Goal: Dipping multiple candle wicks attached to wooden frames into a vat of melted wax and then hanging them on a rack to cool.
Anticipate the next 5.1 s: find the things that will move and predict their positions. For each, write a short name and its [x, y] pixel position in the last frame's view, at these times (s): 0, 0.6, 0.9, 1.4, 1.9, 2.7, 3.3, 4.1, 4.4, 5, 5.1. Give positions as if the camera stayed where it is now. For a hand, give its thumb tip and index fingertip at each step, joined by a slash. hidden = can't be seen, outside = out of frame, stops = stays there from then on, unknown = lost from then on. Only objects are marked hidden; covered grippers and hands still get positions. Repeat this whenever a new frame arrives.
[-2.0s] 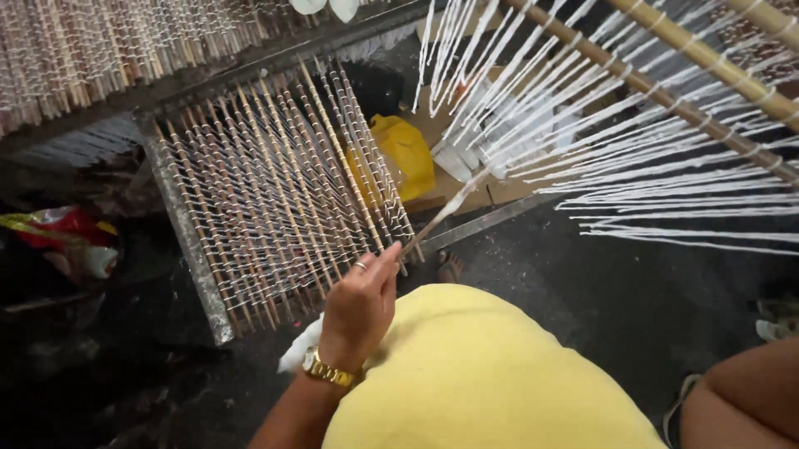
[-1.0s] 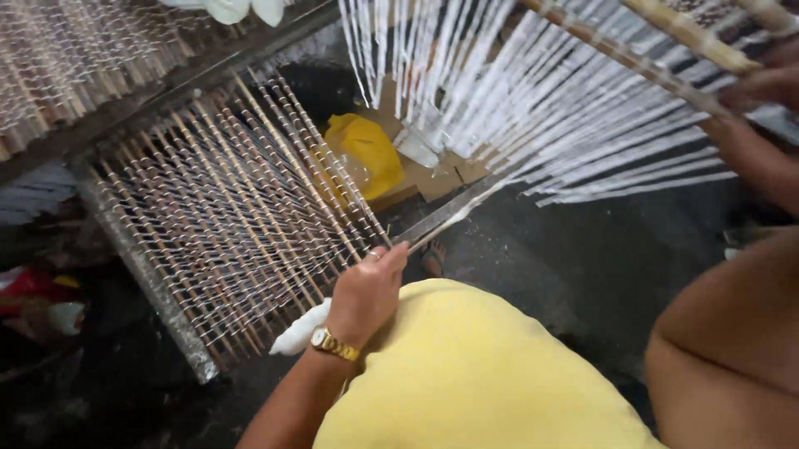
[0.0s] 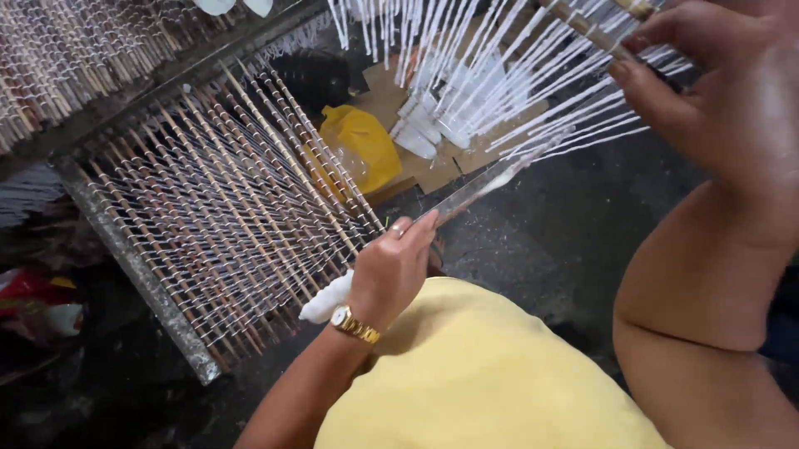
wax-coated wooden stick: [438, 221] [442, 237] [446, 223] [339, 276] [266, 303] [223, 324] [230, 313] [457, 173] [492, 145] [518, 130] [516, 133]
bunch of wooden rods with straight waxed wicks: [531, 50] [529, 59] [522, 54] [449, 53] [363, 108] [334, 138] [324, 128] [347, 124] stops
left hand: [427, 237]/[433, 211] [428, 250]/[439, 226] [442, 231]/[448, 220] [333, 289]/[344, 272] [259, 323]/[262, 301] [210, 348]/[216, 326] [220, 329]/[227, 310] [456, 187]/[450, 179] [495, 155]/[486, 153] [518, 141]/[511, 131] [516, 143]/[508, 133]
right hand: [614, 53]/[639, 45] [620, 53]/[645, 38] [619, 51]/[646, 27] [530, 72]/[546, 65] [420, 171]/[428, 166] [376, 195]/[381, 192] [376, 200]/[379, 192] [685, 39]/[686, 28] [695, 30]/[695, 34] [684, 21]/[682, 17] [681, 14]/[674, 7]

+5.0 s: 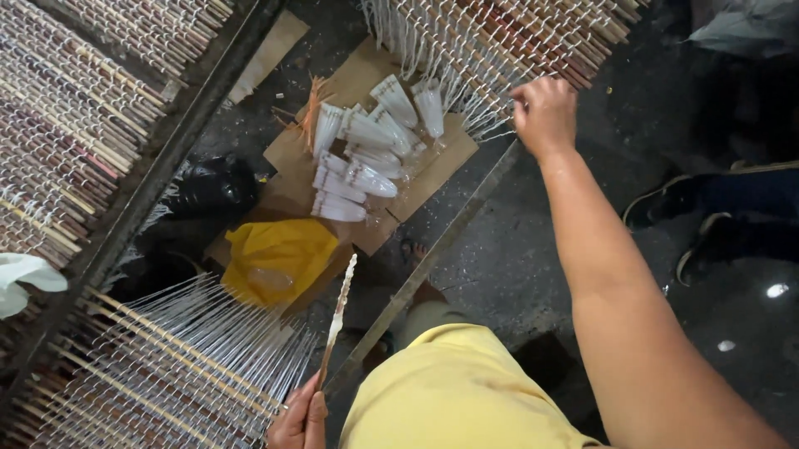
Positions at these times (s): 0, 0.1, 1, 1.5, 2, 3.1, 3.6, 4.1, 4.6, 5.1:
wax-coated wooden stick: [325, 368] [325, 368] [328, 360] [327, 364] [287, 389] outside outside outside outside outside
bunch of three wooden rods with white wicks: [468, 50] [467, 49] [454, 44] [446, 47] [431, 58] outside outside outside outside outside
left hand: [319, 396]/[317, 372] [320, 396]/[317, 371] [324, 389]/[319, 364] [321, 392]/[321, 368] [284, 425]/[283, 402] outside outside outside outside outside
right hand: [518, 102]/[515, 97] [509, 100]/[499, 93] [502, 98]/[486, 96] [469, 108]/[477, 110] [474, 104]/[479, 108] outside outside outside outside outside

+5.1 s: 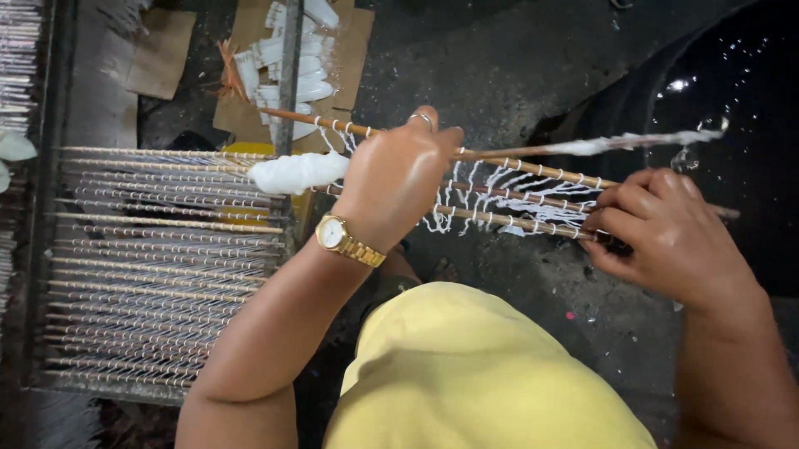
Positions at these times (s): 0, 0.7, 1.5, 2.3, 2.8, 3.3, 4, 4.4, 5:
wax-coated wooden stick: [487, 155] [581, 198] [677, 170] [672, 45] [661, 97] [417, 201] [429, 217] [410, 232] [428, 234]
bunch of three wooden rods with white wicks: [481, 187] [516, 176] [585, 136] [706, 170] outside outside [725, 158] outside [773, 136]
left hand: [418, 162]/[439, 155] [510, 193]/[560, 157] [566, 173]/[619, 170] [622, 83]/[677, 52] [653, 122]/[663, 109] [415, 212]/[414, 211] [431, 226]/[434, 227] [411, 247]/[413, 246] [429, 244]/[434, 245]
right hand: [589, 240]/[594, 229] [622, 256]/[633, 249] [658, 258]/[678, 249] [784, 333]/outside outside outside [703, 242]/[710, 242] [796, 224]/outside [774, 224]/[783, 222]

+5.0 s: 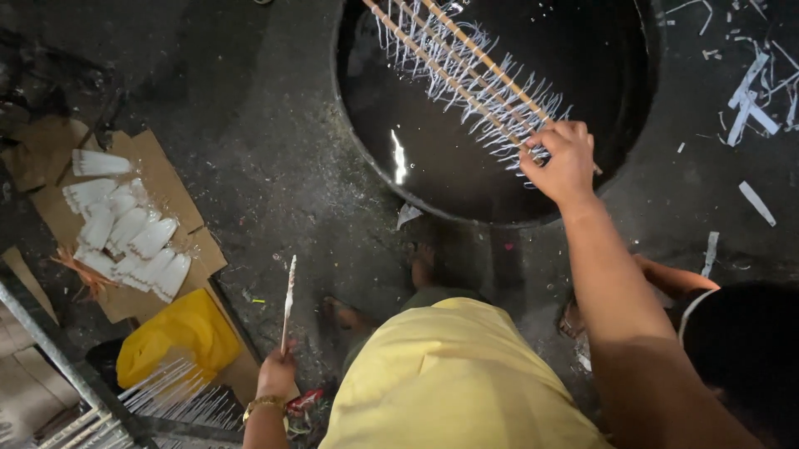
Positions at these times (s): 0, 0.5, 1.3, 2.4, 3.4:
wax-coated wooden stick: [283, 344] [283, 351] [290, 353] [264, 96] [268, 118]
bunch of three wooden rods with white wicks: [464, 75] [469, 77] [470, 82] [507, 44] [510, 55]
left hand: [288, 354]/[298, 345] [290, 350]/[296, 360] [286, 365]/[290, 351] [258, 116]/[255, 81] [262, 142]/[260, 109]
right hand: [524, 151]/[528, 144] [521, 154]/[526, 148] [522, 153]/[527, 149] [648, 114]/[663, 98] [656, 146]/[667, 129]

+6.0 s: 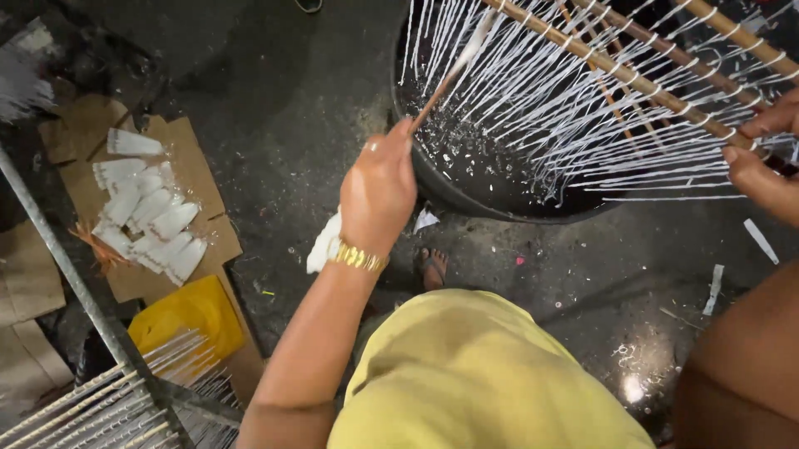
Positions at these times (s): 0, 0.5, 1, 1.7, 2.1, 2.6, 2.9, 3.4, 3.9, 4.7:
wax-coated wooden stick: [409, 131] [401, 161] [407, 205] [438, 166] [421, 191] [421, 163] [418, 156] [437, 169] [420, 198] [462, 230]
bunch of three wooden rods with white wicks: [599, 77] [609, 80] [608, 79] [605, 79] [612, 78] [589, 82] [585, 81] [596, 87] [620, 88] [635, 92]
left hand: [402, 146]/[406, 121] [399, 169]/[399, 163] [393, 219]/[402, 199] [433, 174]/[436, 164] [413, 204]/[417, 202] [405, 187]/[407, 161] [402, 180]/[405, 148] [426, 188]/[429, 157] [412, 211]/[418, 192] [446, 243]/[456, 219]

